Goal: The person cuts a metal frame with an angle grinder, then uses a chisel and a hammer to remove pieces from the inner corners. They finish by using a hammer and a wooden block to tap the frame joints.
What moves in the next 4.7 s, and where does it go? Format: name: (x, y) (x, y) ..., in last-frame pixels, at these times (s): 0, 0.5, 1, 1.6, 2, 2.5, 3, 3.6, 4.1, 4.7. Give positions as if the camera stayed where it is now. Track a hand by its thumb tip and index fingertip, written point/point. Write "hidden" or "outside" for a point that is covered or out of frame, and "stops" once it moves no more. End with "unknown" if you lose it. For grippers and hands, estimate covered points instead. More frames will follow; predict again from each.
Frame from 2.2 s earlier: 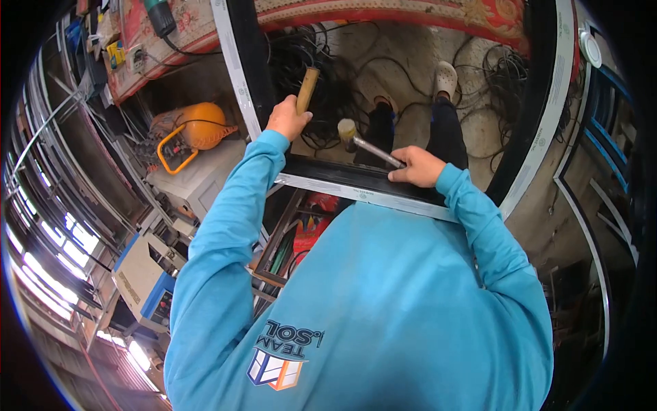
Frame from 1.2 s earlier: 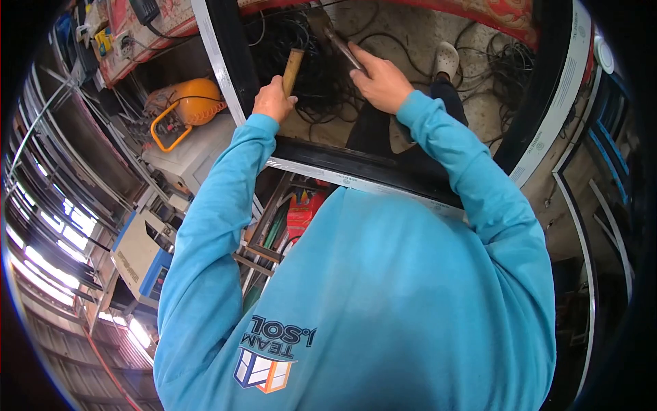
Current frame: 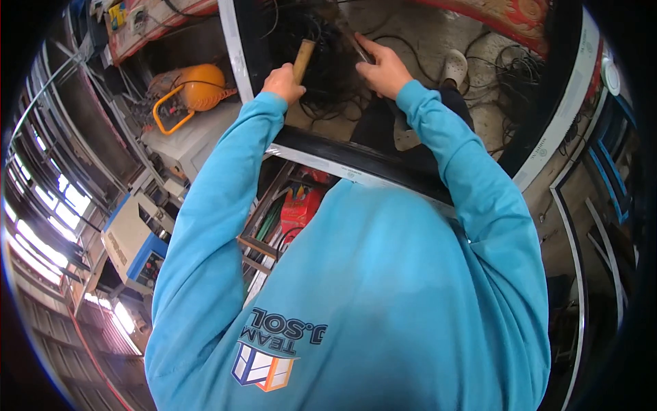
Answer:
wooden-handled chisel: (298, 72) (298, 82) (297, 84) (311, 70) (314, 72) (311, 71) (309, 70) (313, 74) (321, 77) (358, 111)
soft-faced hammer with metal handle: (359, 49) (381, 57) (424, 68) (401, 80) (390, 61) (382, 49) (359, 56) (381, 64) (416, 68) (437, 145)
left hand: (303, 89)/(289, 74) (306, 96)/(296, 78) (300, 99)/(295, 93) (314, 87)/(306, 75) (315, 91)/(306, 71) (313, 92)/(304, 71) (309, 92)/(300, 74) (312, 96)/(310, 82) (326, 93)/(321, 78) (366, 117)/(355, 111)
right hand: (361, 72)/(351, 46) (379, 71)/(373, 42) (422, 83)/(421, 54) (401, 97)/(398, 71) (389, 82)/(387, 53) (377, 66)/(379, 45) (365, 68)/(358, 44) (386, 80)/(376, 54) (414, 82)/(415, 58) (430, 157)/(438, 130)

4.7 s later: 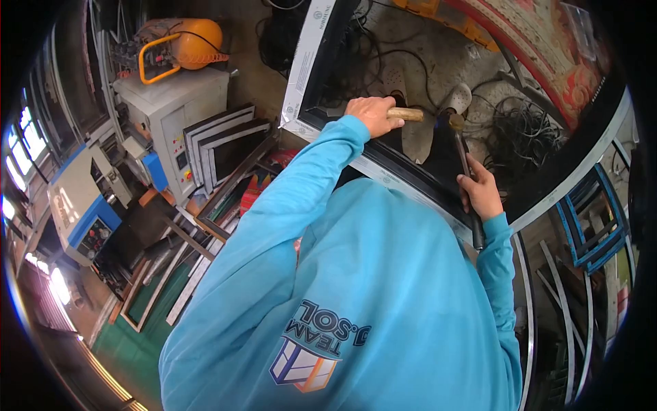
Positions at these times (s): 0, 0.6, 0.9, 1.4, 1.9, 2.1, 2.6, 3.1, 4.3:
wooden-handled chisel: (394, 113) (389, 107) (389, 110) (386, 114) (389, 91) (390, 68) (387, 64) (383, 59) (374, 55)
soft-faced hammer with metal handle: (464, 167) (465, 165) (450, 151) (448, 145) (469, 156) (465, 147) (459, 111) (455, 87) (431, 77)
left hand: (403, 122)/(389, 113) (391, 113)/(383, 105) (390, 115)/(381, 108) (386, 121)/(385, 110) (387, 98)/(384, 82) (385, 82)/(381, 66) (378, 75)/(380, 59) (378, 72)/(377, 55) (374, 68)/(368, 50)
right hand: (459, 178)/(464, 155) (460, 170)/(465, 148) (448, 152)/(449, 139) (441, 156)/(447, 136) (464, 164)/(470, 144) (460, 157)/(465, 134) (455, 126)/(459, 101) (452, 99)/(453, 78) (420, 78)/(418, 55)

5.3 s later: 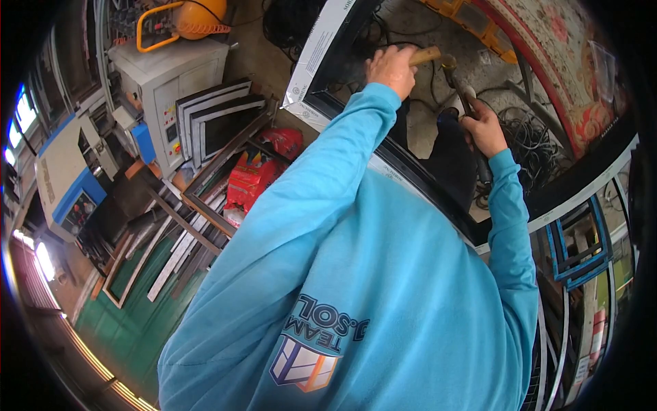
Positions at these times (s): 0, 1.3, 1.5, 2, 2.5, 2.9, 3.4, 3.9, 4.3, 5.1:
wooden-handled chisel: (415, 59) (397, 59) (394, 54) (386, 35) (392, 45) (415, 65) (412, 107) (397, 113) (392, 124) (399, 102)
soft-faced hammer with metal handle: (466, 106) (474, 111) (472, 112) (479, 118) (485, 115) (485, 118) (474, 143) (484, 136) stops
left hand: (412, 71)/(411, 51) (399, 70)/(397, 50) (396, 65)/(393, 46) (386, 52)/(380, 30) (393, 59)/(388, 38) (424, 77)/(412, 62) (418, 110)/(404, 102) (408, 124)/(393, 113) (400, 142)/(390, 120) (411, 112)/(397, 99)
right hand: (462, 121)/(464, 95) (471, 129)/(473, 100) (471, 130)/(472, 102) (475, 133)/(478, 107) (482, 131)/(484, 105) (481, 132)/(485, 107) (471, 155)/(474, 129) (480, 150)/(484, 125) stops

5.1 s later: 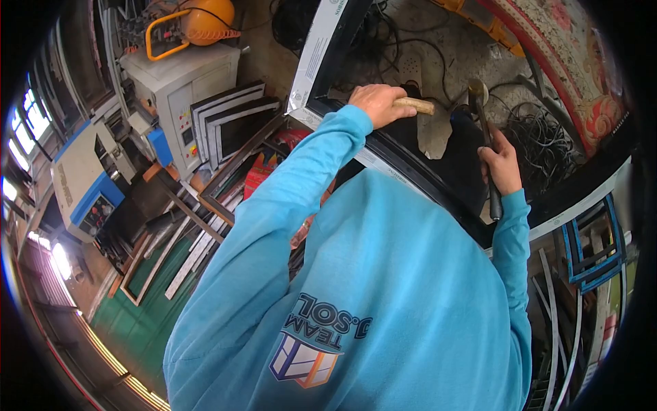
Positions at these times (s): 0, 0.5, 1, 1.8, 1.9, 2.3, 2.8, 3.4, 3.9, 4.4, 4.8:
wooden-handled chisel: (402, 103) (402, 109) (400, 114) (451, 99) (465, 101) (512, 155) (518, 174) (511, 166) stops
soft-faced hammer with metal handle: (486, 136) (463, 162) (455, 160) (526, 161) (540, 172) (537, 239) (535, 254) (567, 169) (556, 159) (554, 155) (555, 173)
left hand: (414, 112)/(401, 99) (412, 117)/(400, 106) (410, 121)/(398, 110) (466, 119)/(461, 92) (477, 122)/(472, 98) (520, 164)/(517, 154) (524, 189)/(522, 170) (520, 175)/(516, 170) (520, 179)/(516, 175) (519, 179)/(515, 174) (519, 184)/(516, 180)
right hand: (482, 151)/(487, 123) (460, 164)/(460, 146) (455, 162)/(447, 143) (515, 173)/(521, 149) (529, 183)/(535, 156) (523, 257)/(539, 226) (521, 277)/(539, 245) (563, 184)/(562, 148) (555, 173)/(548, 143) (551, 180)/(548, 150) (552, 189)/(548, 158)

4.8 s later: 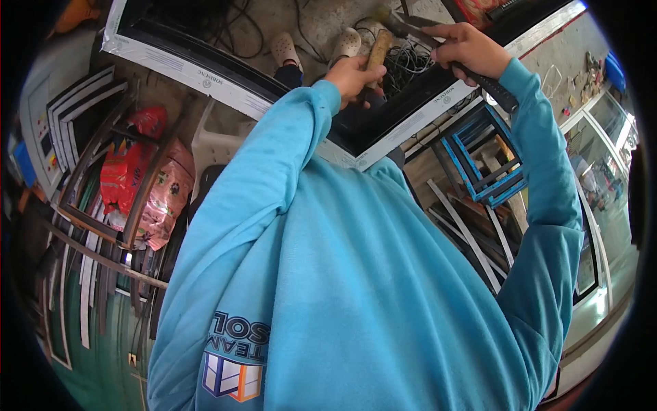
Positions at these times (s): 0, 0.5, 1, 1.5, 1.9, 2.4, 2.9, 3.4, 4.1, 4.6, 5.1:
wooden-handled chisel: (375, 60) (381, 63) (342, 37) (335, 63) (323, 66) (318, 64) (316, 62) (318, 62) (332, 44) (359, 76) (357, 76)
soft-faced hammer with metal handle: (433, 43) (458, 49) (473, 86) (431, 50) (397, 28) (380, 25) (364, 22) (350, 19) (450, 39) (440, 84) (435, 114)
left hand: (387, 69)/(383, 72) (391, 71)/(387, 71) (363, 39)/(356, 40) (351, 73)/(333, 68) (339, 76)/(319, 69) (334, 77)/(318, 70) (334, 78)/(325, 73) (338, 77)/(329, 74) (341, 43)/(335, 32) (369, 97)/(367, 73) (364, 95)/(368, 71)
right hand: (435, 57)/(420, 33) (461, 68)/(445, 36) (473, 120)/(476, 71) (417, 60)/(412, 24) (384, 32)/outside (373, 20)/(350, 0) (381, 16)/outside (385, 30)/(353, 22) (445, 57)/(445, 9) (436, 121)/(448, 74) (431, 157)/(447, 107)

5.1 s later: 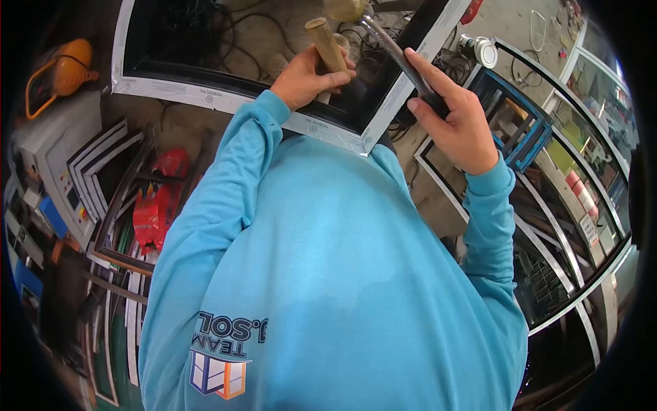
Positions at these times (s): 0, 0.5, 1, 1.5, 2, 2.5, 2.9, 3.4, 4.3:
wooden-handled chisel: (336, 63) (346, 65) (348, 69) (363, 65) (384, 69) (380, 67) (381, 65) (385, 70) (396, 84)
soft-faced hammer with metal handle: (403, 64) (401, 33) (378, 44) (422, 40) (448, 61) (463, 61) (439, 60) (463, 63) (452, 73)
left hand: (346, 76)/(345, 56) (354, 81)/(354, 58) (356, 90)/(358, 67) (371, 85)/(373, 63) (383, 93)/(392, 69) (380, 88)/(391, 67) (379, 90)/(388, 70) (386, 91)/(392, 73) (412, 106)/(400, 103)
right hand: (417, 105)/(410, 53) (398, 60)/outside (416, 83)/(383, 35) (435, 79)/(422, 28) (453, 98)/(449, 52) (469, 98)/(470, 54) (455, 98)/(443, 59) (474, 98)/(468, 58) (455, 101)/(457, 65)

